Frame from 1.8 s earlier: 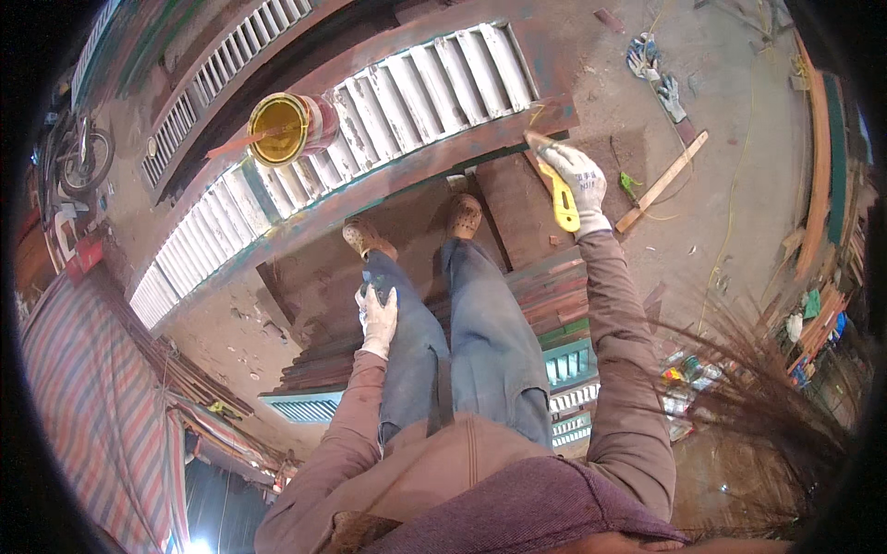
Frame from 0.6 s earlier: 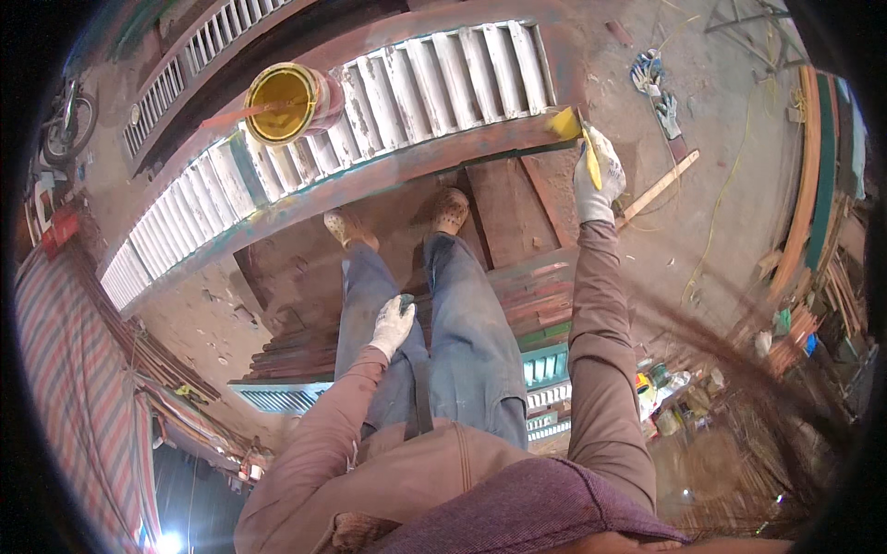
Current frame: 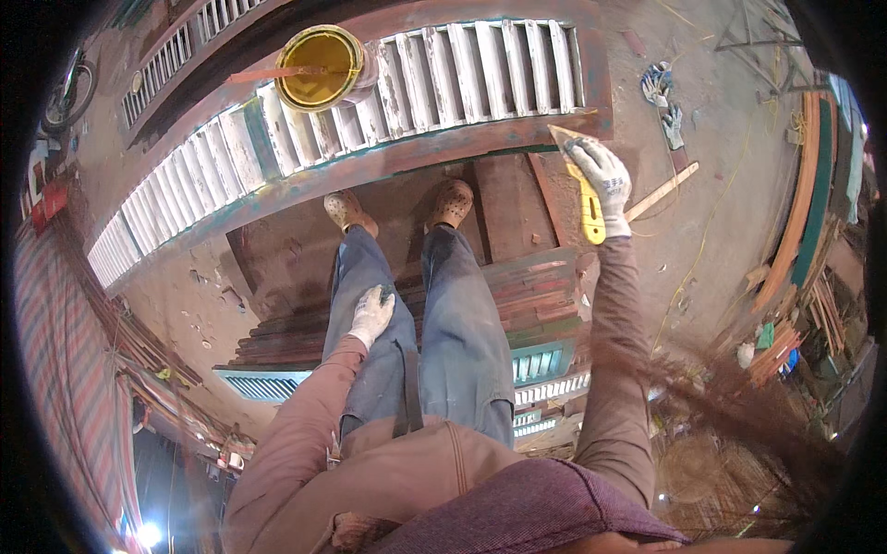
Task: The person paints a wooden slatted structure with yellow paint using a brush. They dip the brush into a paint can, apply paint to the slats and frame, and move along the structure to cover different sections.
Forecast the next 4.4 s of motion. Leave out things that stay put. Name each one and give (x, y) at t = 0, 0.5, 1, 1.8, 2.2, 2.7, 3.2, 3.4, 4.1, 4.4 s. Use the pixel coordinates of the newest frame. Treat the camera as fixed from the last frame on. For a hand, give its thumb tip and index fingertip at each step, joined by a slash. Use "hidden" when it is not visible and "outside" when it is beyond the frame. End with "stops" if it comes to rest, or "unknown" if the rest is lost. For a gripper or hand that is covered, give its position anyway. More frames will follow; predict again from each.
putty knife with yellow handle: (581, 180) (601, 188) (543, 173) (518, 185) (552, 180) (456, 199) (489, 211) (491, 194) (399, 225) (462, 213)
left hand: (393, 295)/(381, 286) (391, 295)/(379, 286) (368, 284)/(354, 277) (364, 275)/(354, 267) stops
right hand: (574, 163)/(568, 146) (592, 169)/(596, 152) (546, 167)/(543, 142) (518, 170)/(508, 155) (546, 168)/(550, 146) (463, 186)/(458, 157) (481, 190)/(484, 176) (489, 178)/(492, 161) (410, 212)/(398, 195) (457, 191)/(464, 171)

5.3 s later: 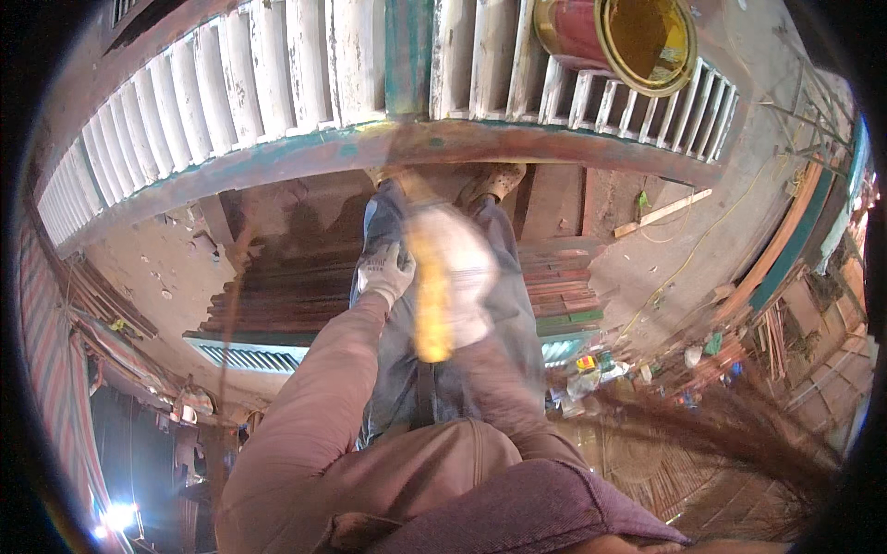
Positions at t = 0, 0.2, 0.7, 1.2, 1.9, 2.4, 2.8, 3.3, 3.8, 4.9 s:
putty knife with yellow handle: (425, 263) (618, 220) (488, 219) (538, 219) (521, 222) (456, 240) (390, 242) (434, 249) (417, 241) (545, 254)
left hand: (409, 258)/(395, 244) (408, 257)/(395, 243) (410, 255)/(395, 242) (405, 249)/(394, 240) (410, 257)/(393, 242) (418, 246)/(406, 240) (421, 248)/(414, 242) (422, 251)/(409, 244) (423, 244)/(419, 238) (419, 217)/(408, 210)
right hand: (414, 240)/(418, 212) (599, 198)/(608, 180) (495, 193)/(486, 171) (533, 194)/(548, 170) (519, 191)/(527, 170) (450, 224)/(452, 187) (395, 221)/(374, 189) (427, 223)/(398, 201) (406, 219)/(375, 195) (527, 258)/(519, 238)

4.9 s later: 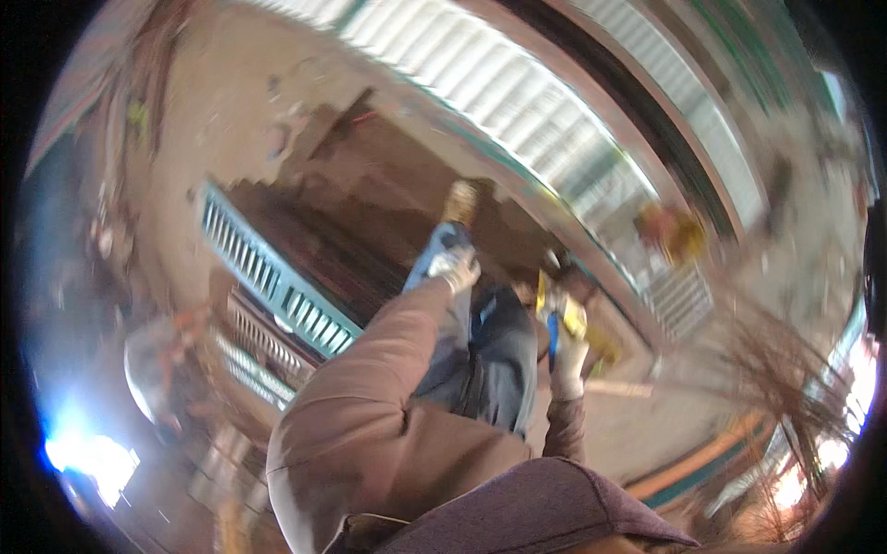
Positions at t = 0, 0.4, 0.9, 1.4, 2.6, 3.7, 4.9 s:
putty knife with yellow handle: (571, 317) (666, 398) (655, 432) (691, 393) (715, 313) (703, 323) (701, 354)
left hand: (477, 262)/(469, 254) (492, 256)/(487, 240) (597, 285)/(595, 266) (670, 269)/(665, 241) (676, 273)/(680, 252) stops
right hand: (561, 314)/(561, 301) (658, 393)/(661, 380) (655, 427)/(654, 414) (692, 381)/(697, 373) (716, 307)/(718, 296) (704, 316)/(706, 305) (703, 338)/(703, 328)

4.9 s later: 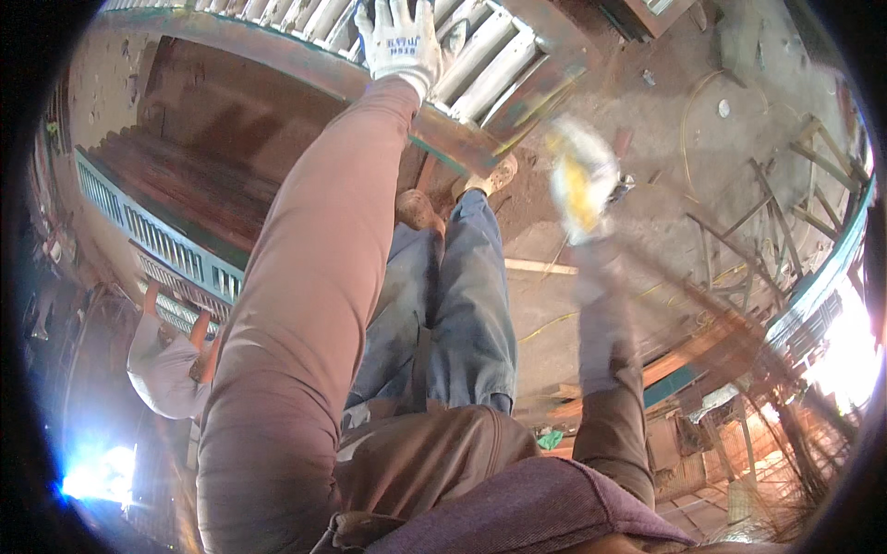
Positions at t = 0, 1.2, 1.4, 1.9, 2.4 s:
putty knife with yellow handle: (572, 180) (558, 215) (602, 164) outside outside
left hand: (456, 27)/outside (455, 27)/outside (447, 32)/outside (465, 35)/outside (469, 38)/(440, 1)
right hand: (568, 145)/(564, 126) (548, 206)/(545, 196) (584, 156)/(581, 146) outside outside

